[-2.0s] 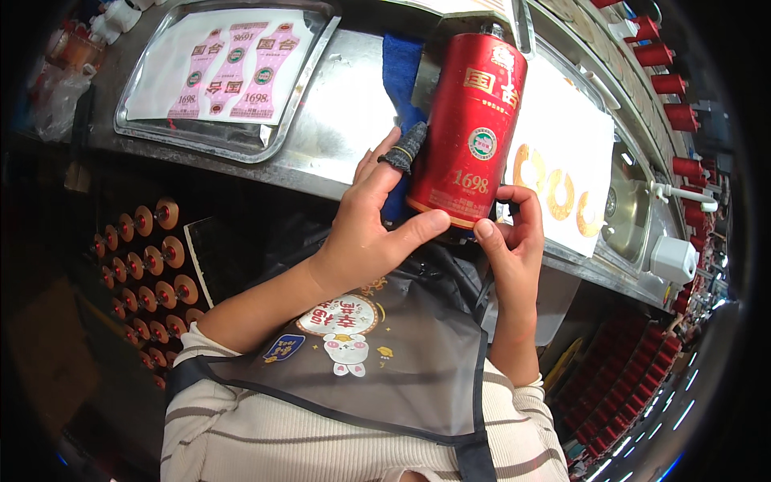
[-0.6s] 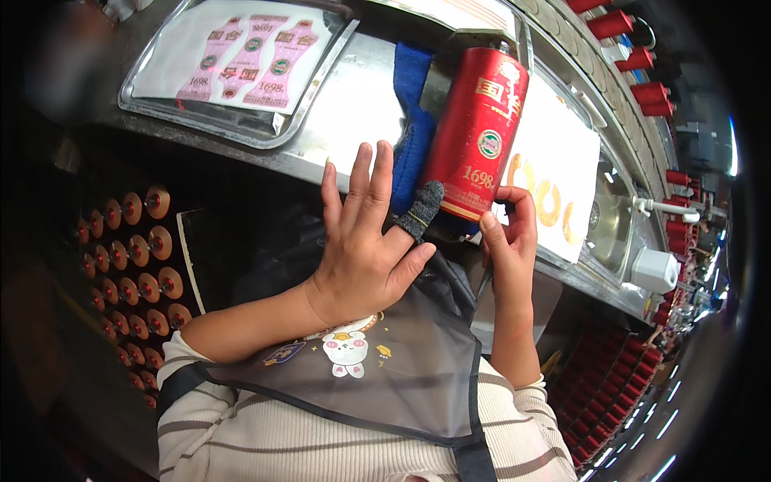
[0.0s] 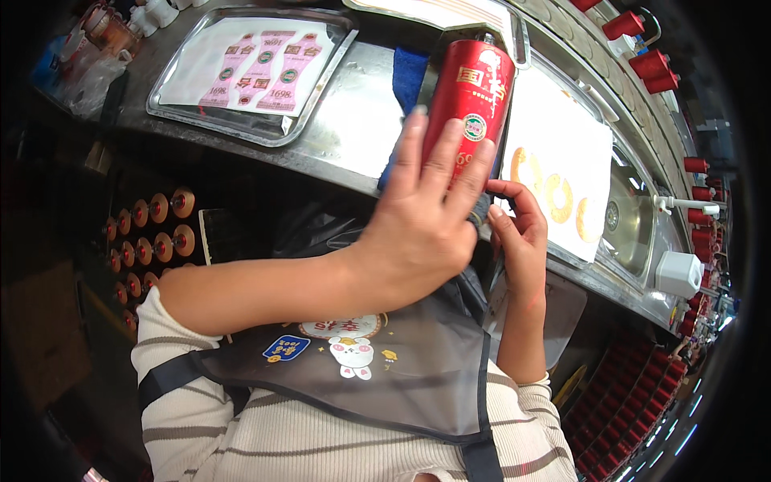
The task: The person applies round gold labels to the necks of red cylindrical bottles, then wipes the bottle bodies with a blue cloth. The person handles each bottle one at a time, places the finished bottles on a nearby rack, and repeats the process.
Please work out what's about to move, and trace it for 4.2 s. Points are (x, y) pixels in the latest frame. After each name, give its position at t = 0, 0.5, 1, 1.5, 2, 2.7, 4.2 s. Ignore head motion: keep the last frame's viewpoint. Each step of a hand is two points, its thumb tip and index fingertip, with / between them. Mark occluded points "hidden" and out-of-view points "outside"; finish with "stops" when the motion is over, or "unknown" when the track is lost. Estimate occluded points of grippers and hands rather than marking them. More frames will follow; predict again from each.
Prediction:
left hand: (448, 234)/(448, 215) (413, 219)/(419, 176) (390, 222)/(413, 194) (452, 214)/(481, 197) (385, 221)/(403, 178) (425, 211)/(449, 201) (416, 221)/(425, 166)
right hand: (487, 209)/(486, 187) (478, 231)/(483, 223) (485, 219)/(492, 223) (479, 213)/(484, 214) (491, 225)/(497, 229) (487, 214)/(489, 218) (483, 217)/(486, 221)

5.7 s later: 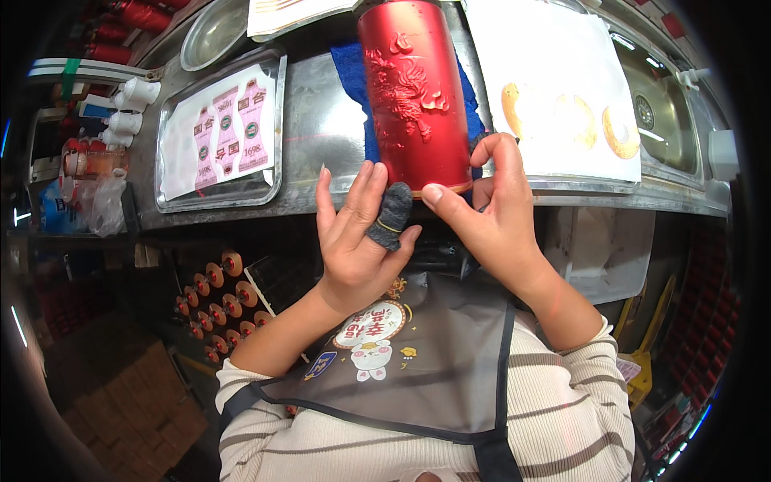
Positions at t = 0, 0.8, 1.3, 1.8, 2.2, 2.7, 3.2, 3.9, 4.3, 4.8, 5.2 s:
red bottle with gold lettering: (416, 99) (411, 99) (411, 99) (410, 99) (408, 98) (408, 97) (409, 86) (398, 97) (379, 93) (385, 88) (397, 93)
thin gold strip label: (441, 190) (425, 192) (441, 196) (439, 195) (439, 194) (426, 193) (416, 187) (403, 181) (386, 167) (384, 159) (400, 172)
left hand: (408, 229)/(400, 199) (426, 197)/(394, 140) (405, 226)/(394, 192) (404, 227)/(394, 192) (401, 224)/(394, 191) (403, 220)/(402, 194) (453, 208)/(448, 195) (399, 169)/(385, 108) (352, 165)/(332, 133) (363, 158)/(353, 131) (376, 199)/(355, 151)
right hand: (427, 190)/(474, 165) (447, 210)/(468, 161) (412, 192)/(467, 140) (410, 193)/(461, 138) (414, 190)/(460, 138) (435, 187)/(453, 144) (502, 177)/(496, 148) (446, 222)/(446, 200) (432, 215)/(437, 194) (412, 231)/(418, 213) (376, 234)/(380, 217)

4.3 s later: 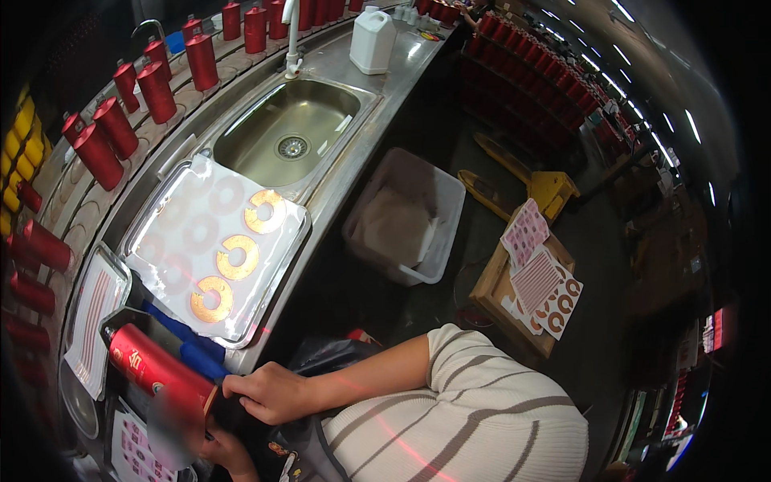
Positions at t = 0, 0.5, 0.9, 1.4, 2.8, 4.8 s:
left hand: (204, 417)/(180, 412) (200, 409)/(184, 400) (219, 425)/(187, 414) (134, 419)/(134, 398) unknown
right hand: (246, 402)/(232, 392) (246, 421)/(230, 413) (234, 441)/(222, 433) (237, 386)/(222, 376) outside/(175, 481) (170, 390)/(148, 370)

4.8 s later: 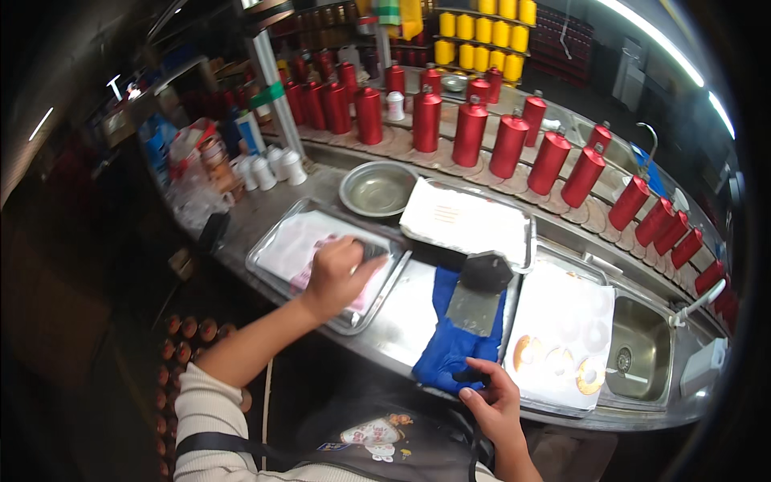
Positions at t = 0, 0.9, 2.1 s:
plain red bottle: (426, 122) (444, 125) (373, 226)
round gold ring label: (559, 363) (559, 363) (566, 317)
left hand: (379, 257)/(364, 258) (452, 115)/(427, 95) (347, 312)/(325, 236)
right hand: (463, 393)/(472, 363) (488, 338)/(494, 318) (570, 314)/(585, 308)

